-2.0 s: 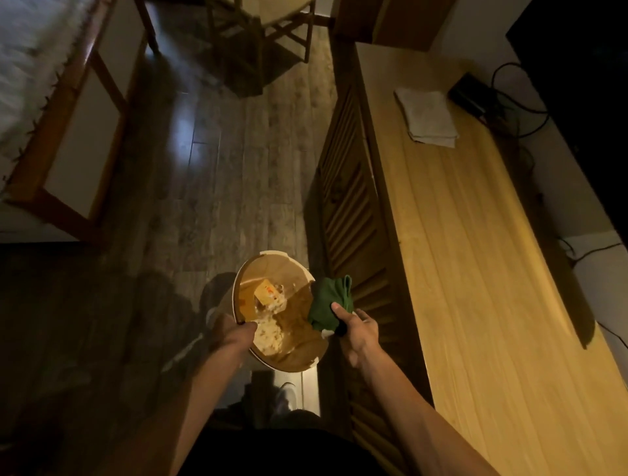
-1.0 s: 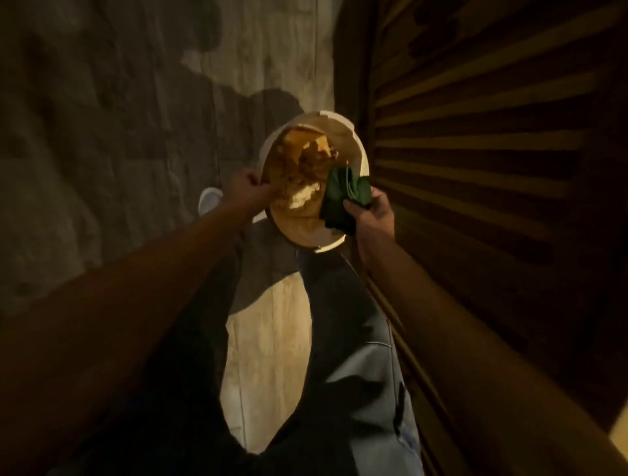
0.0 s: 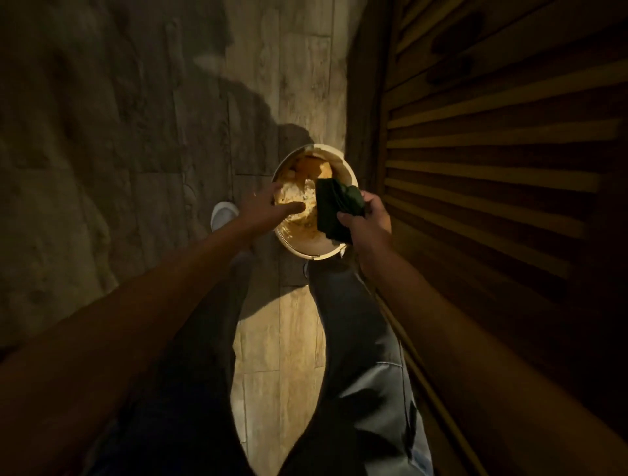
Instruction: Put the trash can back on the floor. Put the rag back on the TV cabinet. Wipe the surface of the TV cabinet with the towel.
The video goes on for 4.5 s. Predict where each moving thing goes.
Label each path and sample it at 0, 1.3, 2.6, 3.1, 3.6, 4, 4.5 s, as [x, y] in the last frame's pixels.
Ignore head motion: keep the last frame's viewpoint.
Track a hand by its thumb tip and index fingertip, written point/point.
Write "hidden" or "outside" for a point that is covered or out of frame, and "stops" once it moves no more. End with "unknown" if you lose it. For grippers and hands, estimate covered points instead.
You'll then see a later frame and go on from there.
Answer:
green rag: [339, 208] hidden outside stops

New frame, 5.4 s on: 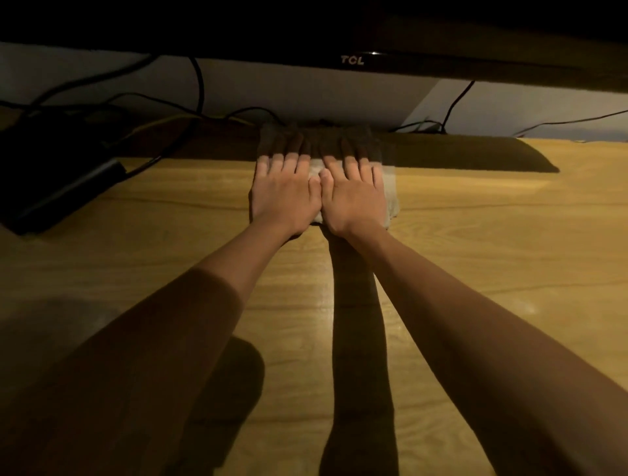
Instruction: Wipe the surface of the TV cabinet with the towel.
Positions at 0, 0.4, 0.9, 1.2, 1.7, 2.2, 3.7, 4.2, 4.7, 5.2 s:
folded beige towel: [324, 177] [378, 287] [451, 434] [446, 400] [442, 309] [423, 187] [599, 424] [556, 319] [518, 217] [495, 173]
left hand: [314, 173]/[300, 158] [372, 291]/[354, 245] [443, 449]/[420, 388] [438, 398]/[420, 345] [438, 303]/[416, 261] [411, 197]/[402, 159] [603, 440]/[586, 390] [556, 321]/[547, 283] [522, 213]/[508, 184] [482, 188]/[473, 170]
right hand: [328, 172]/[330, 155] [385, 289]/[385, 252] [453, 441]/[454, 388] [449, 393]/[451, 348] [444, 301]/[444, 264] [430, 180]/[424, 159] [605, 436]/[595, 385] [559, 317]/[551, 279] [521, 213]/[515, 186] [509, 172]/[497, 170]

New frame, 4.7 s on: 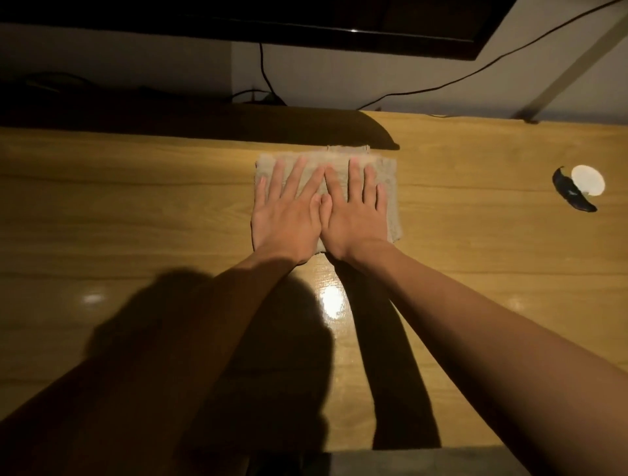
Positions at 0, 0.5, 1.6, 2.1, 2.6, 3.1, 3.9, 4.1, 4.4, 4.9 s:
folded beige towel: [327, 198] [328, 150] [433, 402] [435, 369] [433, 215] [435, 147] [528, 320] [560, 388] [560, 394] [563, 302]
left hand: [318, 193]/[316, 161] [313, 167]/[309, 147] [434, 419]/[432, 368] [432, 368]/[433, 324] [431, 206]/[431, 175] [433, 138]/[430, 112] [533, 324]/[532, 284] [566, 396]/[565, 349] [567, 397]/[565, 351] [570, 299]/[565, 259]
right hand: [326, 194]/[332, 165] [330, 149]/[338, 148] [439, 413]/[445, 364] [440, 368]/[447, 325] [439, 209]/[444, 181] [443, 140]/[443, 117] [542, 329]/[542, 290] [575, 399]/[577, 355] [573, 398]/[579, 355] [571, 301]/[579, 267]

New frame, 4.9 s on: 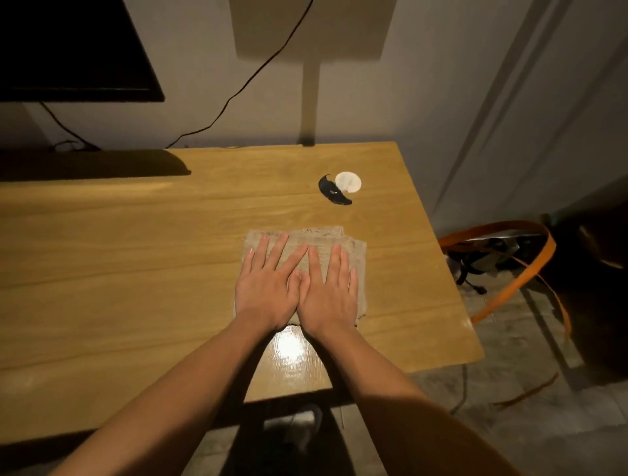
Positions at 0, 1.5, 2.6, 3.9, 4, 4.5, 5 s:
folded beige towel: [303, 275] [345, 237] [397, 338] [390, 205] [384, 188] [379, 167] [401, 235]
left hand: [298, 270]/[301, 240] [344, 237]/[343, 211] [402, 328]/[393, 293] [396, 194]/[388, 173] [393, 179]/[385, 159] [392, 160]/[385, 142] [410, 242]/[400, 230]
right hand: [306, 272]/[318, 245] [352, 239]/[355, 214] [412, 331]/[410, 298] [403, 194]/[397, 177] [399, 178]/[393, 162] [398, 160]/[393, 143] [422, 247]/[412, 224]

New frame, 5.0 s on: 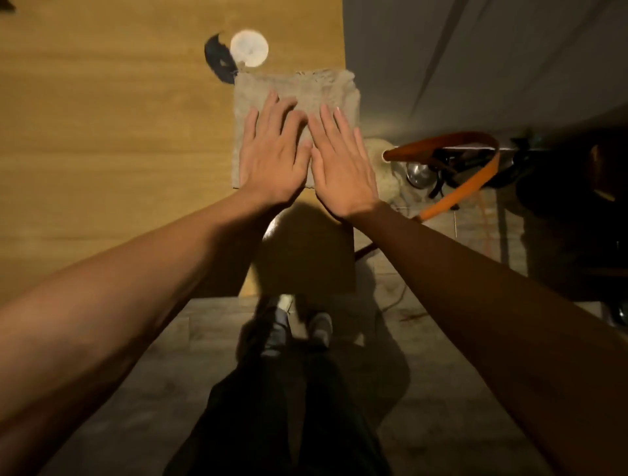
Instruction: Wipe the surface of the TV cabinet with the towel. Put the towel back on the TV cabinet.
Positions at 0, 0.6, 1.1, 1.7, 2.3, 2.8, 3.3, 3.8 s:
folded beige towel: [297, 130] [301, 240] [301, 299] [140, 394] outside outside outside outside
left hand: [306, 140]/[303, 123] [291, 305]/[307, 240] [282, 345]/[316, 298] [74, 423]/[83, 384] outside outside outside outside
right hand: [318, 149]/[317, 114] [330, 299]/[323, 245] [354, 352]/[325, 301] [210, 375]/[176, 365] outside outside outside outside

